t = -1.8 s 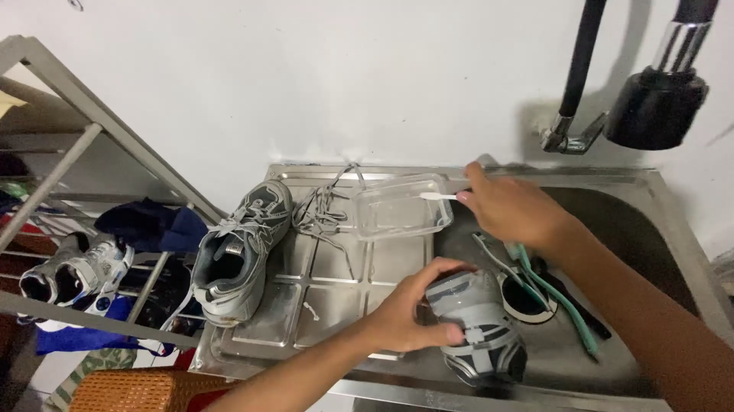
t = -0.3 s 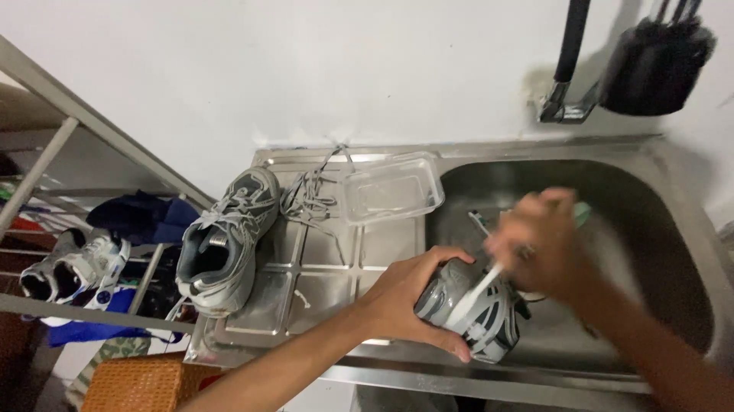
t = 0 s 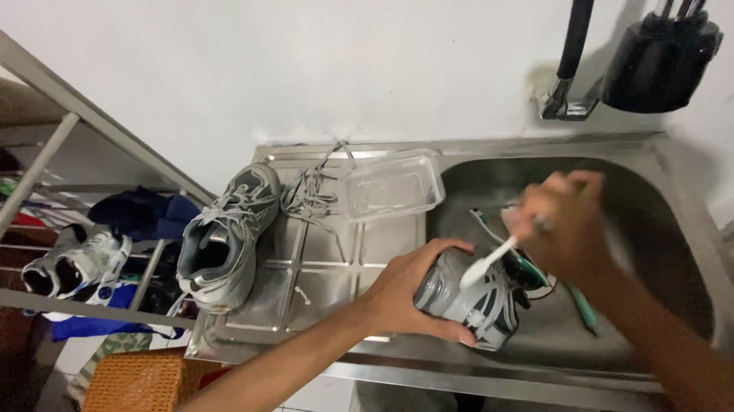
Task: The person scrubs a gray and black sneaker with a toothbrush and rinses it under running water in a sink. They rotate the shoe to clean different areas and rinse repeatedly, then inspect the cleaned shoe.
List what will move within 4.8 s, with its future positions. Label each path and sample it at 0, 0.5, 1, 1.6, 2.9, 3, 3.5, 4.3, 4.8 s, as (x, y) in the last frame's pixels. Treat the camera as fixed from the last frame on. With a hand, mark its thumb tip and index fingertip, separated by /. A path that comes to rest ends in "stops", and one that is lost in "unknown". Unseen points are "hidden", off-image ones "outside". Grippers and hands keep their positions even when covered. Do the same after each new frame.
gray and black sneaker: (473, 300) (478, 315) (482, 317) stops
white and green toothbrush: (500, 252) (503, 255) (496, 267) (460, 312) (481, 280) (486, 270) (487, 271) (475, 286) (466, 281)
left hand: (467, 342)/(471, 251) (471, 363)/(478, 263) (476, 365)/(482, 266) (473, 366)/(477, 269) (474, 366)/(472, 266) (473, 368)/(476, 267) (475, 367)/(475, 268) (471, 371)/(478, 264) (471, 369)/(472, 264)
right hand: (517, 219)/(527, 233) (520, 218)/(536, 232) (519, 226)/(529, 244) (478, 254)/(501, 275) (489, 242)/(492, 254) (498, 235)/(505, 249) (498, 232)/(506, 248) (486, 253)/(487, 264) (470, 242)/(496, 257)

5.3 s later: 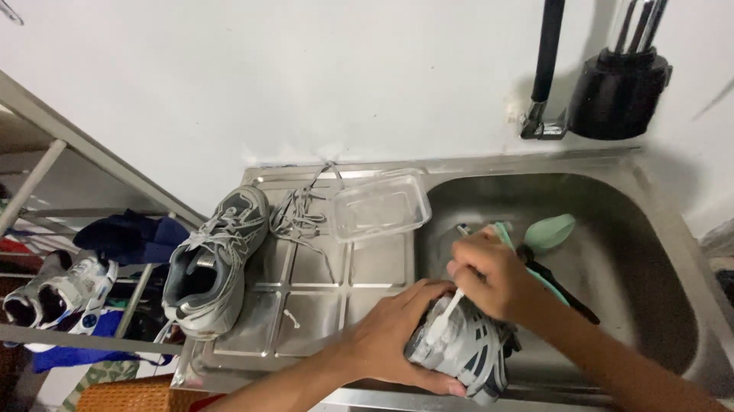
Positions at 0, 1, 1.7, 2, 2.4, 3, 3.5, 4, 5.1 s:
gray and black sneaker: (464, 343) (460, 345) (461, 348) (461, 349) (462, 345) (467, 339) (519, 282) (496, 292) (493, 293)
white and green toothbrush: (452, 306) (462, 332) (461, 318) (449, 339) (459, 315) (501, 212) (568, 182) (529, 188) (514, 261)
left hand: (456, 393)/(456, 287) (455, 391)/(457, 287) (455, 394)/(458, 291) (457, 393)/(458, 294) (456, 393)/(458, 293) (456, 403)/(460, 290) (484, 362)/(500, 243) (488, 252)/(508, 264) (483, 242)/(480, 253)
right hand: (453, 267)/(479, 281) (477, 284)/(479, 293) (481, 266)/(478, 281) (457, 279)/(482, 306) (470, 266)/(491, 281) (523, 197)/(513, 245) (537, 188)/(513, 217) (507, 202)/(517, 226) (523, 229)/(540, 233)

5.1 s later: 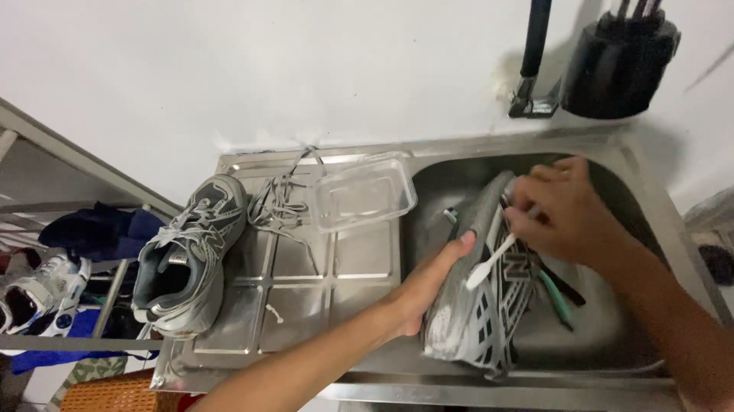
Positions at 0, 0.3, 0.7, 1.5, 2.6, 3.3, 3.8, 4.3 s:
gray and black sneaker: (482, 284) (477, 278) (476, 266) stops
white and green toothbrush: (502, 248) (497, 243) (482, 270) (488, 245) (497, 238) (486, 269) (482, 276) (483, 290)
left hand: (470, 233)/(467, 241) (457, 225)/(457, 234) (447, 223)/(428, 236) (449, 222)/(421, 235) (453, 227)/(430, 234) (455, 227)/(424, 235) (455, 228)/(427, 233) (449, 224)/(426, 237)
right hand: (511, 215)/(529, 218) (508, 218)/(520, 231) (497, 231)/(508, 240) (508, 213)/(522, 226) (522, 206)/(533, 217) (505, 225)/(520, 240) (495, 238)/(510, 250) (497, 246)/(507, 259)

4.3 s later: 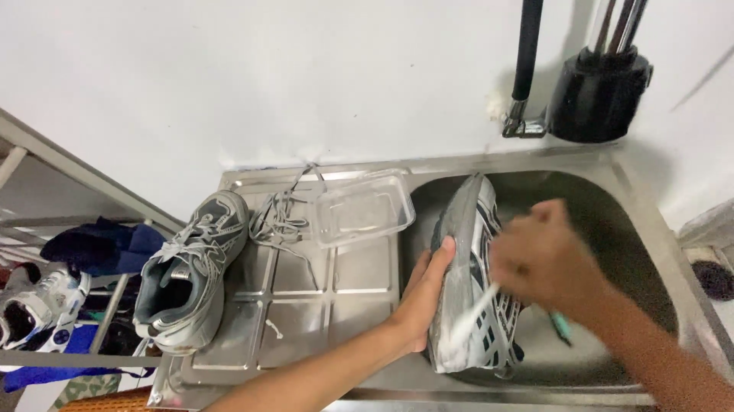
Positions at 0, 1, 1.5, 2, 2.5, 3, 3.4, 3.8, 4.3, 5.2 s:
gray and black sneaker: (473, 280) (481, 309) (477, 318) (485, 310) (476, 299) (478, 297) (472, 285) (474, 289) (472, 287) (470, 285)
white and green toothbrush: (481, 304) (500, 257) (487, 307) (497, 290) (498, 283) (477, 311) (498, 246) (490, 319) (491, 298) (483, 291)
left hand: (446, 239)/(425, 252) (468, 249)/(502, 274) (465, 248)/(474, 258) (468, 249)/(464, 265) (461, 247)/(458, 261) (463, 245)/(452, 261) (442, 242)/(443, 244) (454, 245)/(433, 255) (446, 235)/(480, 266) (449, 236)/(461, 250)
right hand: (494, 262)/(504, 274) (511, 221)/(524, 227) (488, 260)/(502, 265) (505, 240)/(521, 244) (509, 241)/(526, 246) (484, 262)/(498, 273) (519, 215)/(538, 222) (494, 267)/(506, 276) (507, 243)/(526, 261) (499, 247)/(509, 256)

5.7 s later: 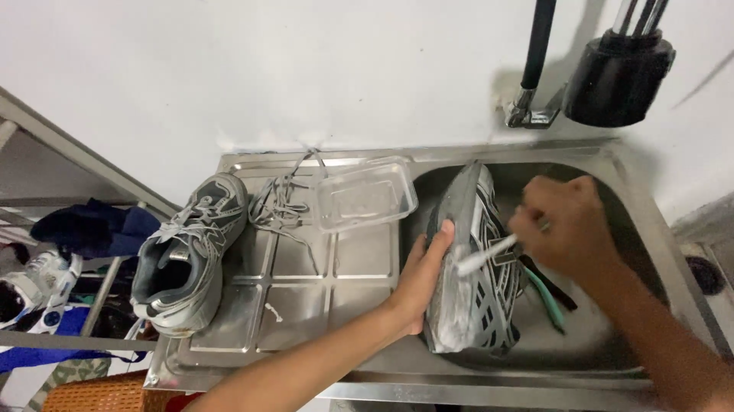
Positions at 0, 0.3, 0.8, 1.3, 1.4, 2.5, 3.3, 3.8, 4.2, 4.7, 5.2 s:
gray and black sneaker: (471, 265) (465, 260) (466, 259) (465, 259) (464, 259) (500, 225) (482, 224) (468, 213) (473, 228) (495, 241) (506, 262)
white and green toothbrush: (498, 248) (490, 256) (484, 243) (488, 238) (482, 267) hidden (568, 164) (522, 210) (511, 219) (504, 204) (511, 199)
chrome faucet lever: (552, 109) (552, 109) (552, 109) (552, 109) (552, 109) (584, 97) hidden hidden hidden (546, 120) (546, 120)
left hand: (445, 222)/(421, 236) (437, 222)/(413, 232) (435, 221)/(411, 232) (433, 222)/(413, 230) (434, 222)/(414, 231) (496, 194)/(450, 196) (461, 216)/(426, 213) (444, 217)/(426, 201) (433, 224)/(445, 219) (469, 202)/(474, 223) (494, 229)/(494, 259)
right hand: (520, 214)/(535, 227) (515, 219)/(527, 236) (516, 213)/(529, 230) (519, 207)/(537, 225) (502, 226)/(514, 240) (572, 67)/(557, 91) (563, 184)/(542, 156) (529, 221)/(545, 237) (509, 216)/(507, 237) (504, 213)/(504, 209) (512, 204)/(513, 214)

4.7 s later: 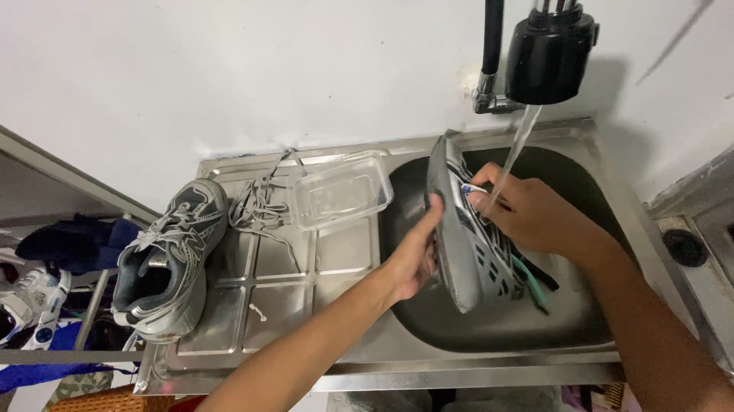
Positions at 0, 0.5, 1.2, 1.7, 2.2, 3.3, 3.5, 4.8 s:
gray and black sneaker: (470, 227) (484, 247) (472, 246) (483, 262) (479, 261) (461, 239) (467, 241) (472, 256)
white and green toothbrush: (477, 190) (484, 184) (494, 167) (550, 145) (424, 145) (475, 196) (493, 187) (489, 212)
left hand: (438, 190)/(452, 211) (468, 215)/(473, 245) (453, 211)/(474, 233) (475, 282)/(440, 234) (466, 278)/(437, 232) (452, 257)/(413, 201) (461, 263)/(419, 197) (461, 271)/(450, 200)
right hand: (476, 198)/(478, 195) (484, 189)/(487, 198) (491, 180)/(494, 187) (530, 84)/(513, 99) (488, 155)/(421, 130) (498, 177)/(504, 182) (503, 174)/(511, 173) (504, 186)/(506, 196)

